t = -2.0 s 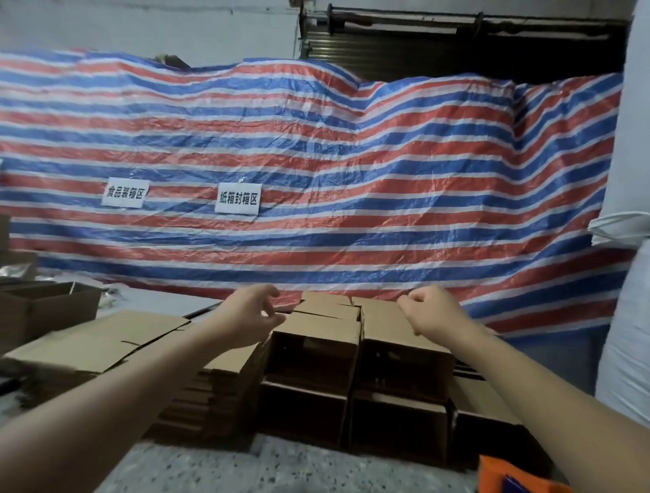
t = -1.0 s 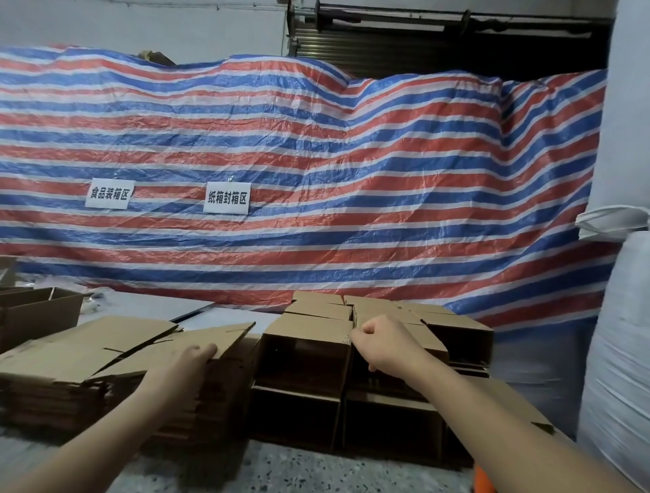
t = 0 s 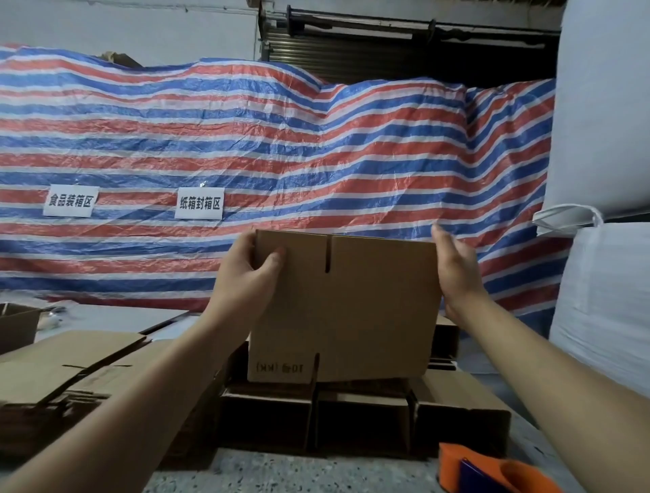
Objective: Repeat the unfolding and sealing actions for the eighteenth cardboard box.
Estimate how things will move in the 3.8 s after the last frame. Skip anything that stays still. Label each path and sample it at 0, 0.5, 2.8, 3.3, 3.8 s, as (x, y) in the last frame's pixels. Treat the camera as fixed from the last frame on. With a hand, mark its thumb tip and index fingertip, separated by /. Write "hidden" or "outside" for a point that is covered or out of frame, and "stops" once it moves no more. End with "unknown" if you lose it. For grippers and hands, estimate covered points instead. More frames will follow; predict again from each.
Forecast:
brown cardboard box: (345, 308) (363, 421) (377, 471) stops
left hand: (280, 241)/(280, 234) (306, 321)/(299, 333) (328, 393)/(343, 402) (331, 391)/(338, 389) (328, 400)/(335, 405)
right hand: (436, 222)/(422, 256) (439, 332)/(435, 359) (426, 407)/(410, 422) (433, 394)/(407, 413) (424, 403)/(409, 424)

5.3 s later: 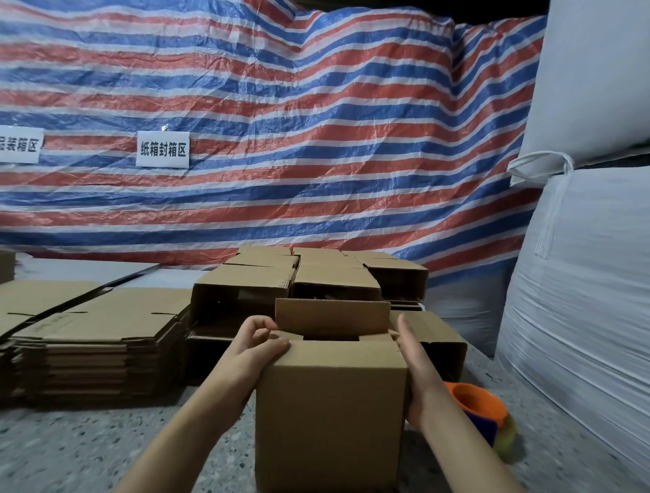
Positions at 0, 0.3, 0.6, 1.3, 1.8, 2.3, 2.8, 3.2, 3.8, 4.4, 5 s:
orange and blue tape dispenser: (477, 414) (477, 414) (477, 414) (477, 414) (452, 405) (450, 311) (374, 297) (365, 297) (401, 306) (381, 309) (377, 311)
left hand: (291, 337)/(287, 328) (292, 338)/(279, 295) (289, 338)/(291, 336) (366, 361)/(359, 327) (367, 361)/(359, 330) (348, 328)/(352, 330) (293, 284)/(319, 315) (303, 279)/(313, 286) (266, 296)/(280, 300) (253, 315)/(255, 345) (263, 337)/(261, 364)
right hand: (396, 313)/(360, 332) (372, 333)/(370, 309) (377, 333)/(372, 344) (380, 324)/(367, 338) (416, 403)/(445, 415) (448, 281)/(449, 319) (353, 253)/(360, 278) (341, 257)/(349, 282) (365, 272)/(384, 290) (332, 289)/(364, 295) (328, 293)/(357, 297)

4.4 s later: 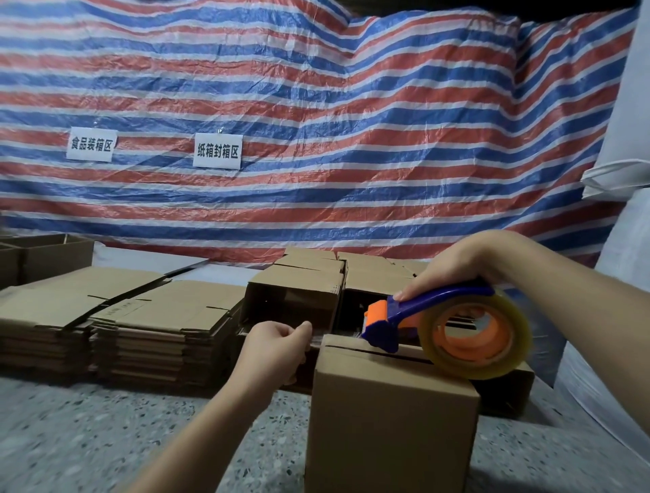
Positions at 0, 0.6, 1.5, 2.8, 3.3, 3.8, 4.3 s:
orange and blue tape dispenser: (454, 327) (447, 329) (449, 330) (552, 370) (569, 371) (571, 425) (531, 452)
left hand: (306, 318)/(307, 351) (315, 343)/(311, 371) (364, 355)/(348, 329) (437, 404)/(387, 363) (482, 412)/(437, 348) (486, 416)/(462, 357) (487, 414)/(463, 360)
right hand: (394, 299)/(425, 309) (387, 303)/(416, 310) (393, 309)/(424, 314) (492, 341)/(497, 341) (504, 333)/(525, 353) (510, 415)/(530, 388) (475, 420)/(491, 442)

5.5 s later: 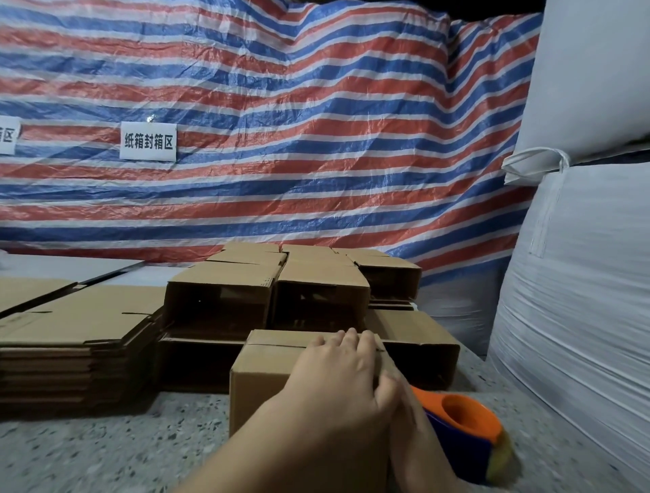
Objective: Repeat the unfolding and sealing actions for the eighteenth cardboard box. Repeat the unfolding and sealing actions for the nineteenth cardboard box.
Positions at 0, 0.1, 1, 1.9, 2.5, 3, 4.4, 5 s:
brown cardboard box: (310, 415) (311, 416) (311, 410) (454, 286) (421, 300) (421, 292) (411, 300) (411, 300)
brown cardboard box: (79, 315) (79, 315) (79, 315) (79, 315) (79, 315) (79, 315) (78, 321) (162, 180)
left hand: (389, 372)/(369, 329) (385, 371)/(371, 331) (249, 337)/(257, 362) (409, 227)/(399, 214) (394, 268)/(384, 280) (386, 254)/(371, 265) (138, 354)/(132, 324) (106, 195)/(120, 172)
right hand: (392, 408)/(377, 389) (388, 392)/(376, 376) (365, 339)/(359, 380) (486, 256)/(483, 276) (442, 283)/(439, 289) (459, 266)/(452, 277) (283, 329)/(301, 356) (296, 272)/(293, 300)

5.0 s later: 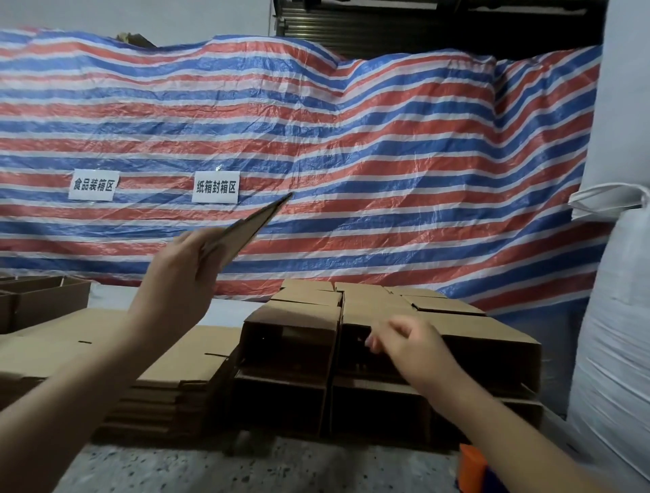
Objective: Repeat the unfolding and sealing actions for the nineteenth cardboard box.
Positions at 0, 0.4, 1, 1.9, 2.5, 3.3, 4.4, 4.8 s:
brown cardboard box: (244, 230) (336, 274) (361, 406) (355, 428) (383, 440) (384, 448) stops
left hand: (215, 252)/(226, 232) (276, 203)/(288, 204) (304, 320)/(307, 329) (318, 342)/(328, 326) (306, 343)/(352, 367) (342, 382)/(342, 381) (334, 373)/(350, 389) (324, 380)/(355, 377)
right hand: (370, 321)/(368, 349) (465, 182)/(439, 197) (451, 310)/(442, 329) (446, 342)/(432, 356) (466, 347)/(414, 372) (467, 379)/(426, 400) (444, 390)/(430, 414) (441, 386)/(435, 416)

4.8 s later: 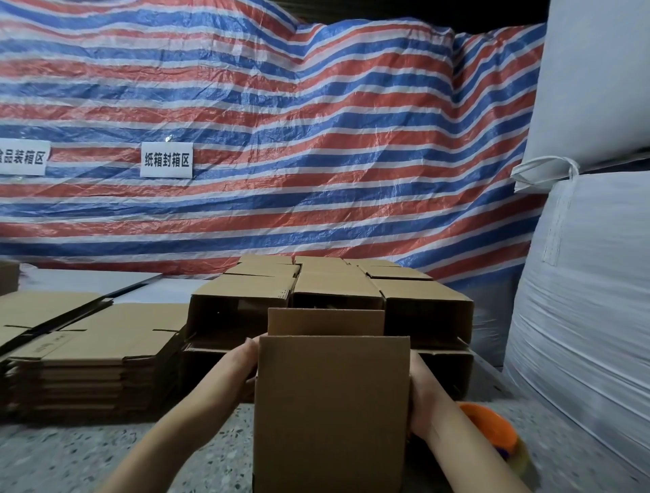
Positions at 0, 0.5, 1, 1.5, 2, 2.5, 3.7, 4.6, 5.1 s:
brown cardboard box: (331, 405) (330, 405) (331, 415) (331, 419) (330, 423) (329, 424) (331, 409) (336, 404) (336, 404)
orange and blue tape dispenser: (487, 435) (487, 435) (487, 435) (487, 435) (487, 435) (455, 429) (352, 303) (353, 316) (334, 319)
left hand: (258, 339)/(297, 338) (281, 348)/(271, 331) (279, 345)/(279, 316) (292, 337)/(297, 340) (369, 374)/(366, 341) (358, 348)/(363, 340) (298, 287)/(318, 310) (258, 314)/(266, 326) (249, 353)/(254, 366)
right hand: (380, 341)/(371, 367) (379, 332)/(353, 346) (379, 346)/(370, 349) (378, 345)/(373, 355) (397, 328)/(389, 345) (423, 428)/(446, 433) (339, 268)/(352, 291) (323, 291)/(355, 298) (305, 305)/(339, 314)

